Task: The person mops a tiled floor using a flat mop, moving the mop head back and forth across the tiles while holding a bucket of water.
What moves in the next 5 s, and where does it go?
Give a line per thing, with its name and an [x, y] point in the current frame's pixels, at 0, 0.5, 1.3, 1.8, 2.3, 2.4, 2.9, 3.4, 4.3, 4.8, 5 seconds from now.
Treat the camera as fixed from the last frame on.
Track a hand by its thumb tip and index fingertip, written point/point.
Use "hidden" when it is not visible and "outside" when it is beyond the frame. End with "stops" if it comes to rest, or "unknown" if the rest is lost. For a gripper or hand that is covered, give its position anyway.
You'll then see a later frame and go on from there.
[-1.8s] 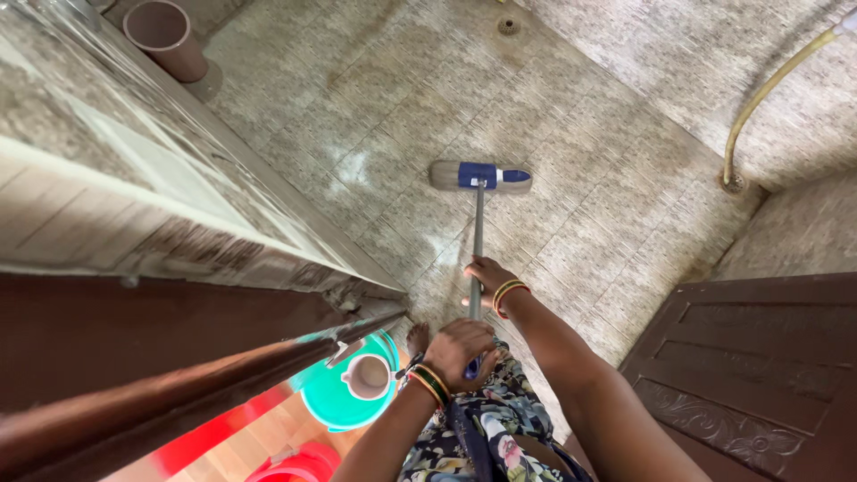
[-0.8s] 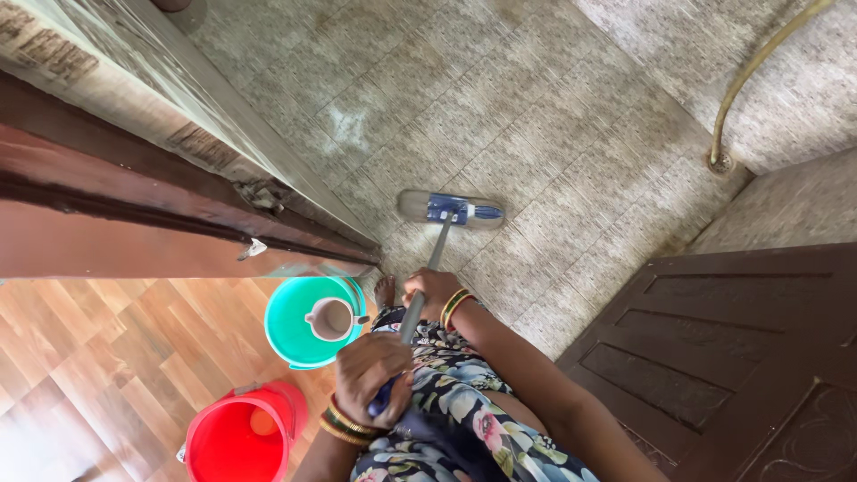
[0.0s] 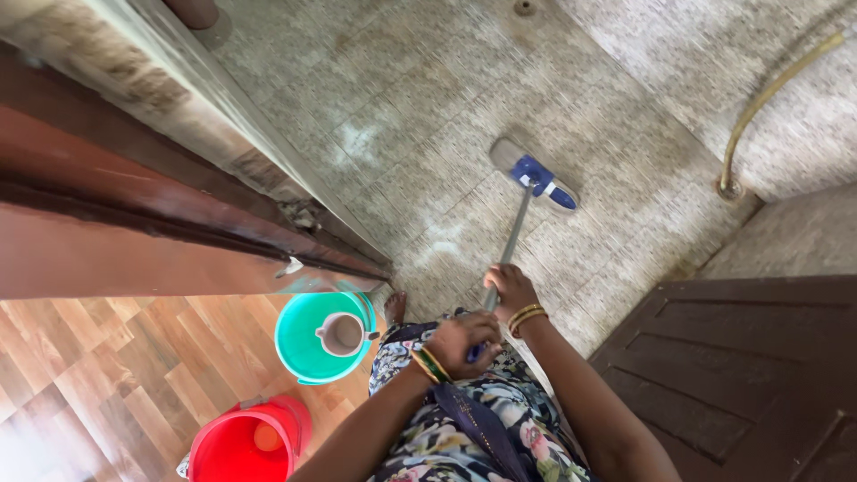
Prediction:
blue flat mop with grey handle: [516, 232] [484, 260] [523, 228] [534, 250] [580, 218] [577, 218] [576, 266] [628, 249] [616, 269] [616, 261] [571, 276]
left hand: [495, 352]/[494, 345] [425, 372]/[429, 377] [459, 347]/[457, 313] [427, 356]/[436, 321] [508, 294]/[522, 264] [495, 295]/[512, 268] [451, 343]/[470, 309] [542, 305]/[554, 289] [513, 320]/[527, 297] [496, 307]/[520, 291] [421, 317]/[448, 300]
right hand: [483, 293]/[489, 286] [429, 312]/[439, 315] [462, 294]/[469, 280] [448, 311]/[463, 300] [507, 262]/[524, 250] [497, 266]/[516, 251] [469, 300]/[483, 304] [555, 287]/[563, 273] [521, 290]/[525, 294] [522, 301]/[529, 276] [475, 304]/[475, 294]

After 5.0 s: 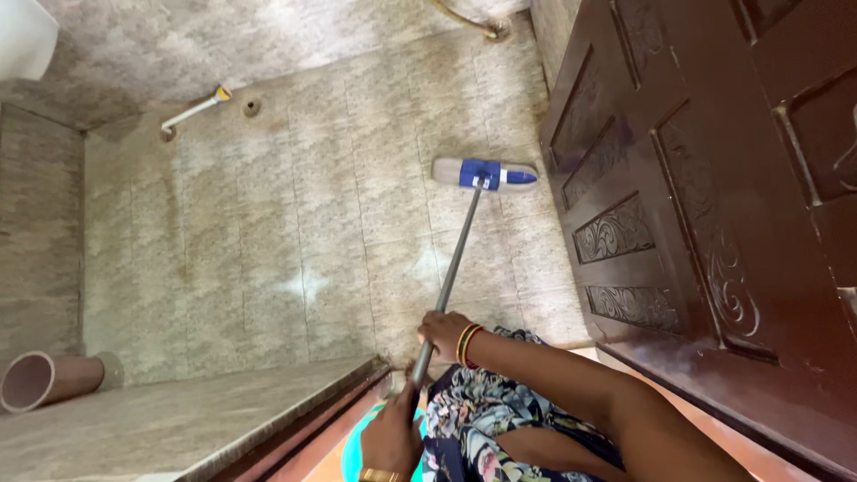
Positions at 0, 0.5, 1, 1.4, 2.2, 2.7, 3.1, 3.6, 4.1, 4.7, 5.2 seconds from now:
blue flat mop with grey handle: [459, 249] [457, 274] [452, 251] [430, 311] [434, 252] [367, 349] [361, 347] [422, 281] [479, 250] [503, 284] [487, 230]
left hand: [405, 421]/[409, 382] [409, 440]/[402, 406] [416, 405]/[409, 374] outside/[371, 475] [418, 401]/[397, 376] outside outside [369, 448]/[355, 413] [434, 410]/[431, 372] [385, 385]/[409, 345] [407, 332]/[421, 301]
right hand: [435, 349]/[429, 341] [419, 367]/[425, 362] [426, 337]/[432, 329] [400, 419]/[402, 413] [418, 338]/[418, 318] [352, 471]/[350, 458] [353, 461]/[357, 442] [399, 365]/[402, 355] [449, 332]/[457, 320] [425, 322]/[451, 328] [430, 275]/[445, 283]

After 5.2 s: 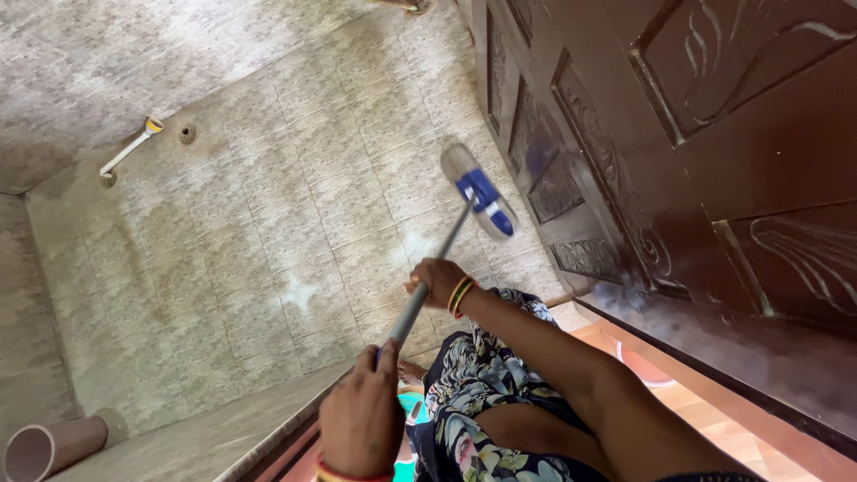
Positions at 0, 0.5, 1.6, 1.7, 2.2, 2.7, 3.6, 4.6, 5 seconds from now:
blue flat mop with grey handle: [451, 237] [452, 198] [513, 343] [515, 359] [419, 411] [397, 444] outside [390, 342] [388, 395]
left hand: [381, 383]/[391, 341] [415, 349]/[414, 319] outside outside outside outside outside outside outside
right hand: [406, 290]/[423, 295] [436, 269]/[433, 261] [466, 378]/[468, 369] [463, 392]/[464, 383] outside outside outside [425, 373]/[412, 364] [414, 438]/[405, 418]

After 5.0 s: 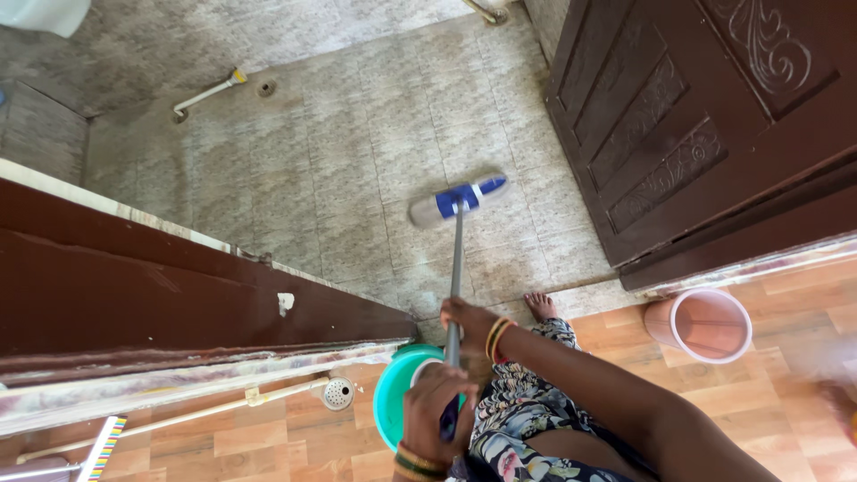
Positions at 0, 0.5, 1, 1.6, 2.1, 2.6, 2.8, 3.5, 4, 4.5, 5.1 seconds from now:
blue flat mop with grey handle: [457, 260] [466, 230] [477, 183] [467, 259] [490, 215] [499, 170] [500, 189] [519, 207] [525, 182] [551, 265] [546, 274]
left hand: [472, 400]/[470, 394] [489, 357]/[487, 350] [520, 297]/[518, 298] [460, 400]/[447, 401] [492, 337]/[487, 337] [519, 275]/[504, 271] [507, 298]/[488, 293] [515, 305]/[512, 305] [555, 287]/[534, 287] [543, 388]/[507, 370] [544, 399]/[516, 402]
right hand: [456, 345]/[450, 322] [454, 307]/[462, 300] [493, 263]/[485, 252] [445, 345]/[449, 335] [470, 297]/[471, 289] [495, 254]/[486, 233] [490, 276]/[476, 254] [482, 281]/[482, 275] [505, 266]/[510, 252] [484, 338]/[499, 324] [490, 326]/[499, 316]

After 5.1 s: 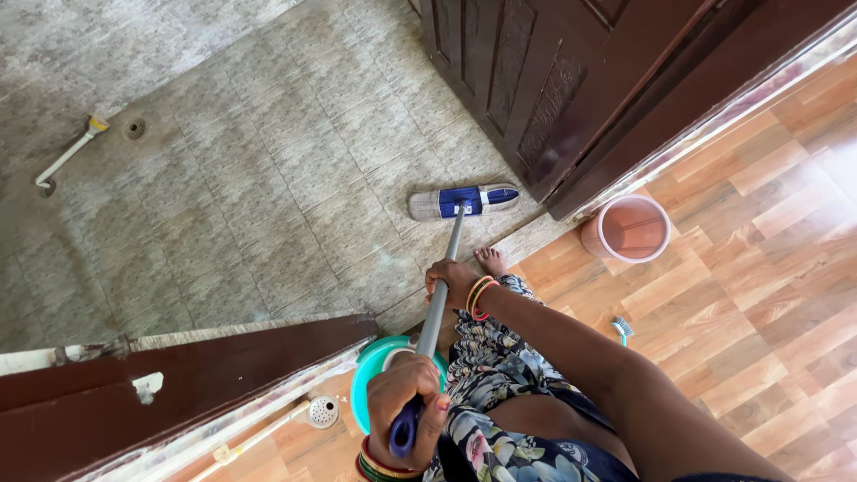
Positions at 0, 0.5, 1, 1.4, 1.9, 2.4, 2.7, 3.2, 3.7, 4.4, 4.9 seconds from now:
blue flat mop with grey handle: [453, 244] [418, 294] [439, 288] [458, 270] [418, 300] [326, 315] [319, 269] [318, 257] [335, 272] [299, 185] [334, 256]
left hand: [449, 397]/[428, 404] outside outside [423, 436]/[400, 444] outside outside [381, 397]/[375, 412] [404, 354]/[386, 361] [423, 388]/[414, 396] [379, 251]/[365, 257] [381, 385]/[361, 393]
right hand: [428, 302]/[434, 290] [391, 361]/[399, 349] [424, 356]/[428, 343] [440, 314]/[450, 303] [413, 351]/[419, 343] [357, 362]/[360, 353] [370, 315]/[356, 307] [387, 324]/[367, 313] [390, 368]/[388, 348] [365, 243]/[346, 238] [374, 337]/[360, 326]

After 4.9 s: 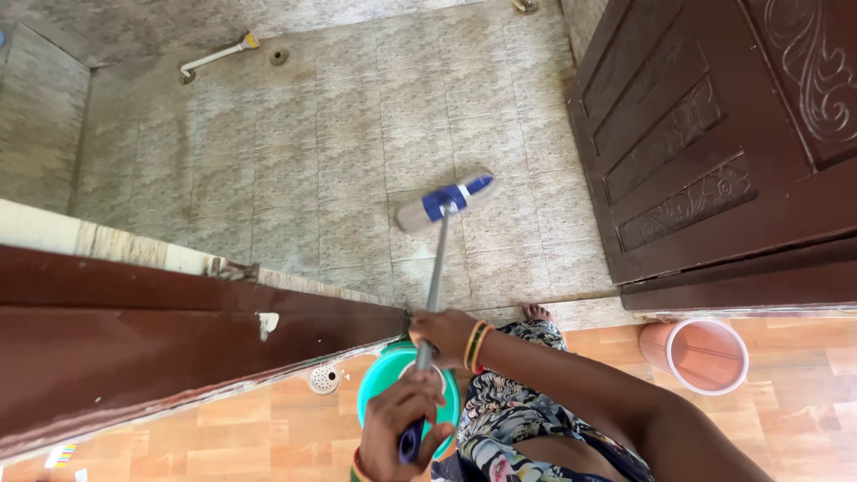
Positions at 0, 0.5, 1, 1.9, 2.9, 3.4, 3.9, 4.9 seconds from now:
blue flat mop with grey handle: [437, 269] [470, 265] [491, 159] [506, 239] [533, 201] [545, 318] [536, 301] [497, 294]
left hand: [452, 421]/[428, 419] [539, 402]/[513, 400] [539, 278]/[524, 276] [514, 410]/[486, 386] [557, 351]/[537, 335] outside/[484, 477] outside/[507, 474] [524, 469]/[485, 462]
right hand: [431, 359]/[423, 342] [450, 340]/[471, 337] [494, 248]/[482, 230] [463, 325]/[474, 313] [508, 289]/[509, 274] [480, 385]/[490, 371] [481, 350]/[497, 353] [458, 342]/[472, 338]

